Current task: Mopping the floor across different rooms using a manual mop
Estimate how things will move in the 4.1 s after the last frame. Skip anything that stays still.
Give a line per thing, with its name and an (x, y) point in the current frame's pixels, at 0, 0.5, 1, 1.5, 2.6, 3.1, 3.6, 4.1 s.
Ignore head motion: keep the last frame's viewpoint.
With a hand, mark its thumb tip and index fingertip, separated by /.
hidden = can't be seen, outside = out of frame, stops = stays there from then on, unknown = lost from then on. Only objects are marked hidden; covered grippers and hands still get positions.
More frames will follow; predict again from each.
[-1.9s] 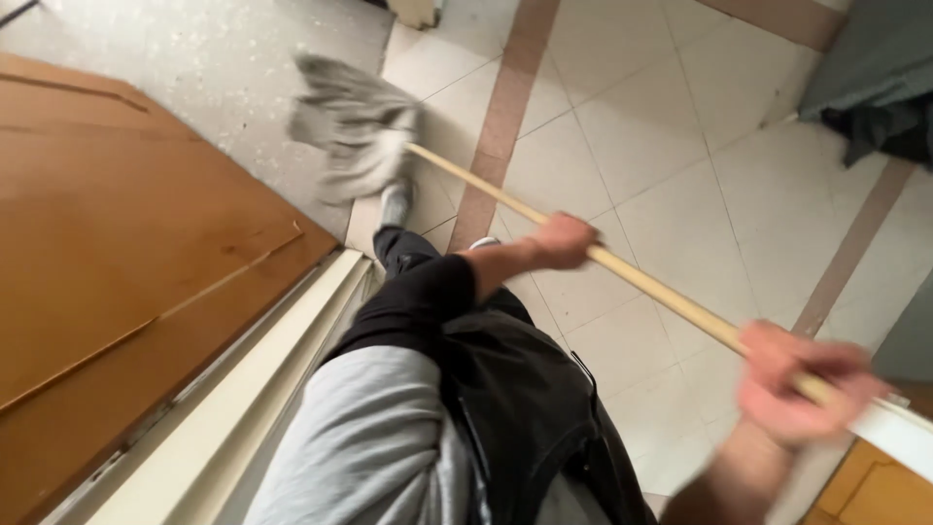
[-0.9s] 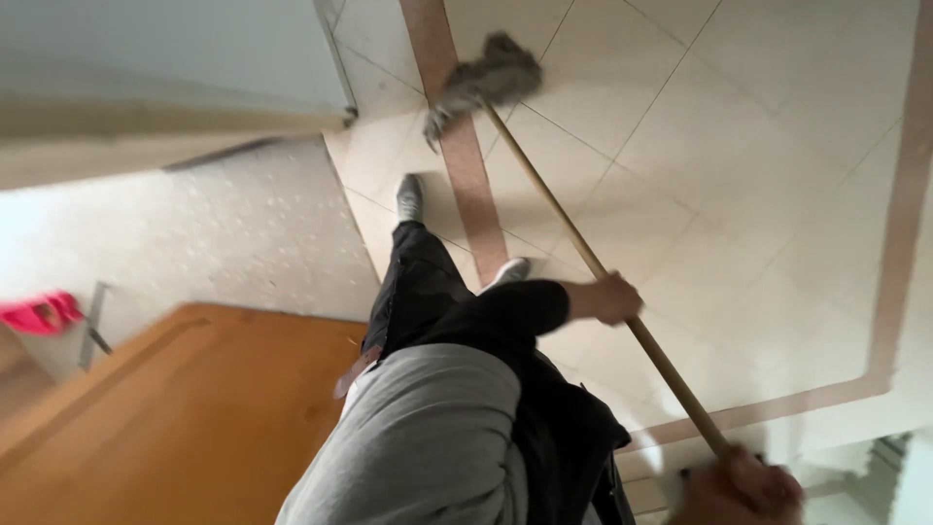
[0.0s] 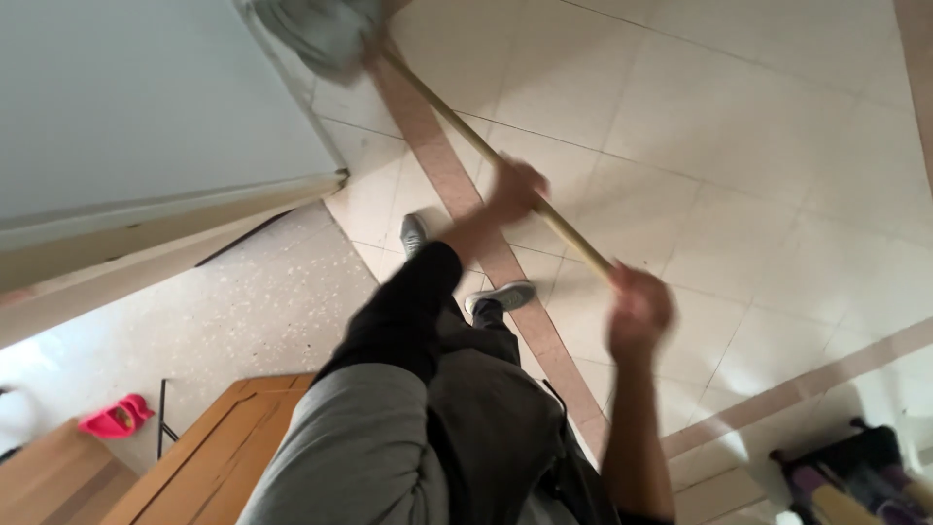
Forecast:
wooden-handled mop with grey cloth: (459, 124) (755, 355) (681, 191) outside outside outside outside outside
left hand: (544, 205)/(547, 195) (870, 503)/(854, 492) (747, 343)/(747, 343) outside outside outside outside outside

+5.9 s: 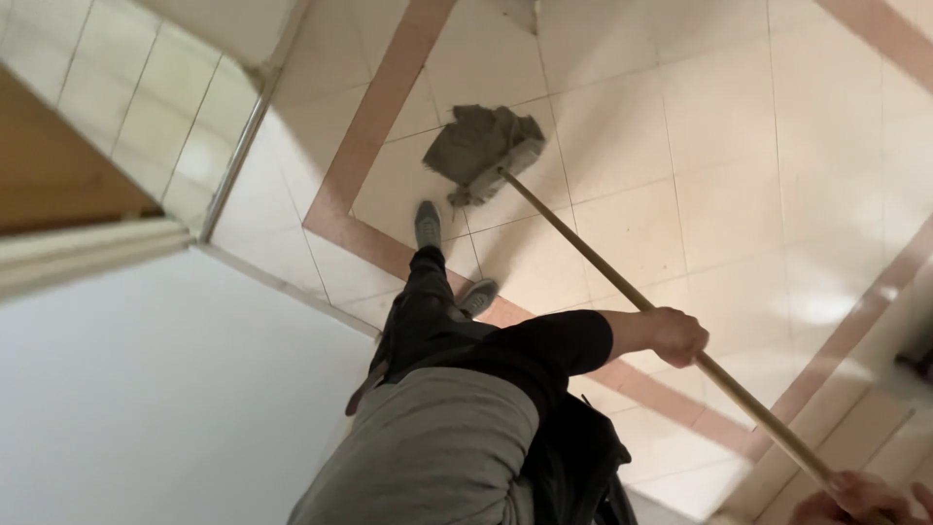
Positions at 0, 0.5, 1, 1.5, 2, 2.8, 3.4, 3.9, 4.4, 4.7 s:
wooden-handled mop with grey cloth: (586, 251) (440, 55) outside outside outside (918, 28) outside outside outside outside
left hand: (692, 356)/(687, 354) (521, 159)/(521, 160) outside outside outside (895, 146)/(868, 151) outside outside outside outside

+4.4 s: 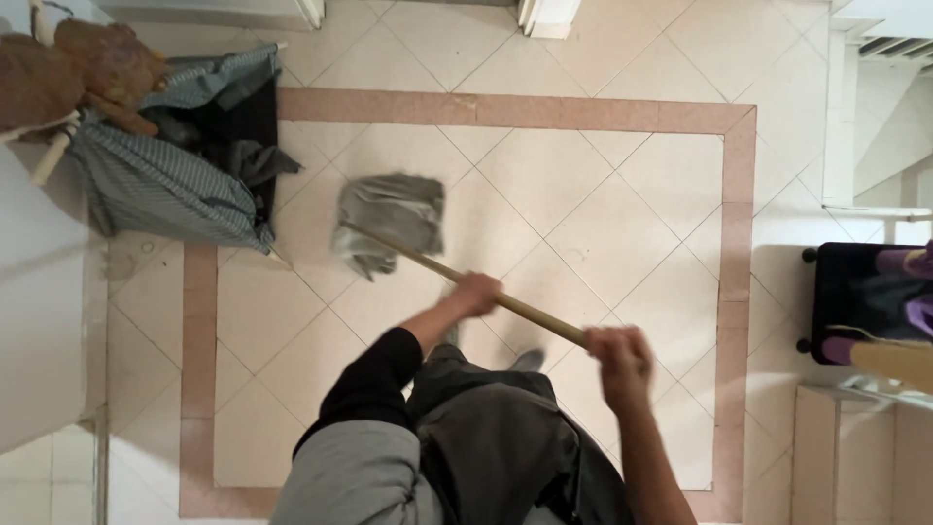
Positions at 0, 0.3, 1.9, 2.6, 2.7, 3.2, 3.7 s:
wooden-handled mop with grey cloth: (427, 262) (550, 254) outside outside outside outside outside
left hand: (495, 299)/(496, 300) (592, 289)/(589, 288) (716, 22)/(704, 29) outside/(752, 6) outside outside outside
right hand: (612, 333)/(607, 348) (747, 303)/(736, 318) (932, 55)/(932, 64) outside outside outside outside

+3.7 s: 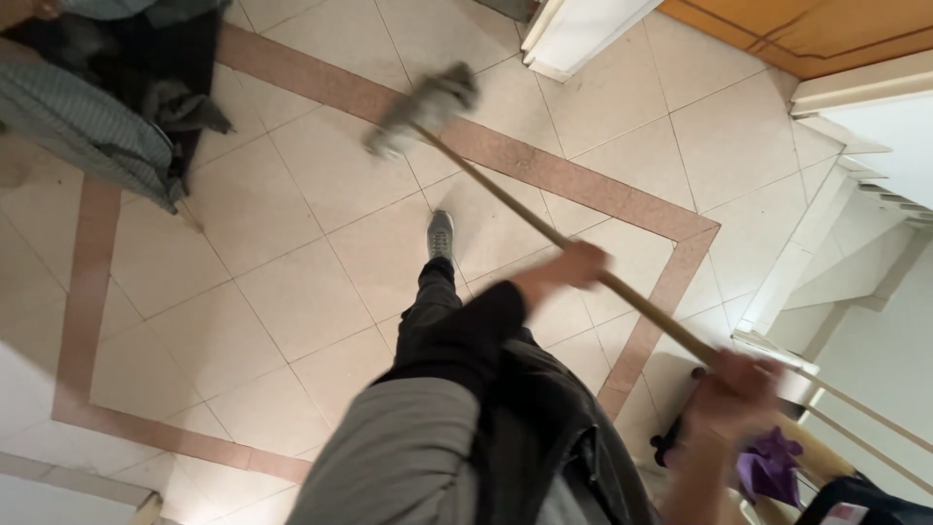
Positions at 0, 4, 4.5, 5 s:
wooden-handled mop with grey cloth: (506, 198) (753, 232) (688, 186) (407, 62)
left hand: (603, 282)/(603, 269) (835, 308)/(859, 321) (749, 285)/(747, 287) (482, 143)/(485, 128)

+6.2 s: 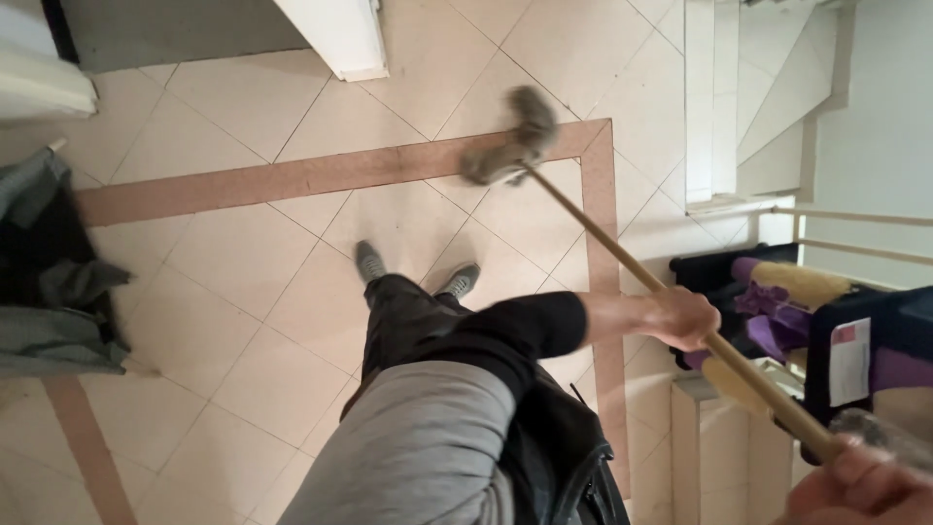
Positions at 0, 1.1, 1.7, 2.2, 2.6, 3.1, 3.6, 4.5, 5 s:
wooden-handled mop with grey cloth: (605, 241) (759, 16) outside (689, 13) (790, 152) (840, 190) (754, 201) outside outside
left hand: (705, 335)/(691, 344) (769, 141)/(759, 141) (863, 125)/(839, 126) (675, 149)/(680, 145) (763, 258)/(760, 258) (796, 292)/(786, 285) (763, 272)/(740, 270) (862, 230)/(852, 228) outside/(918, 397)
right hand: (858, 433)/(863, 483) outside outside outside/(903, 173) outside outside outside outside outside

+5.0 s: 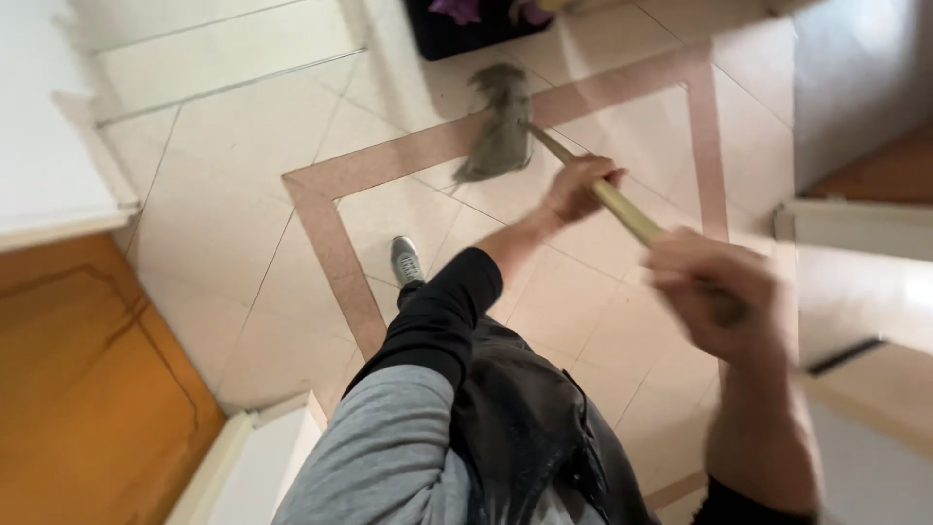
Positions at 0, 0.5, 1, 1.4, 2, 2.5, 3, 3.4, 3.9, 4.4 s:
wooden-handled mop with grey cloth: (557, 149) (564, 190) (481, 260) (787, 159) outside (817, 41) outside outside outside outside
left hand: (624, 173)/(607, 189) (610, 187)/(603, 193) (503, 250)/(491, 252) (765, 184)/(766, 177) outside (808, 86)/(792, 89) outside outside outside outside
right hand: (672, 279)/(669, 282) outside/(914, 216) (672, 228)/(662, 232) outside outside outside outside outside outside outside

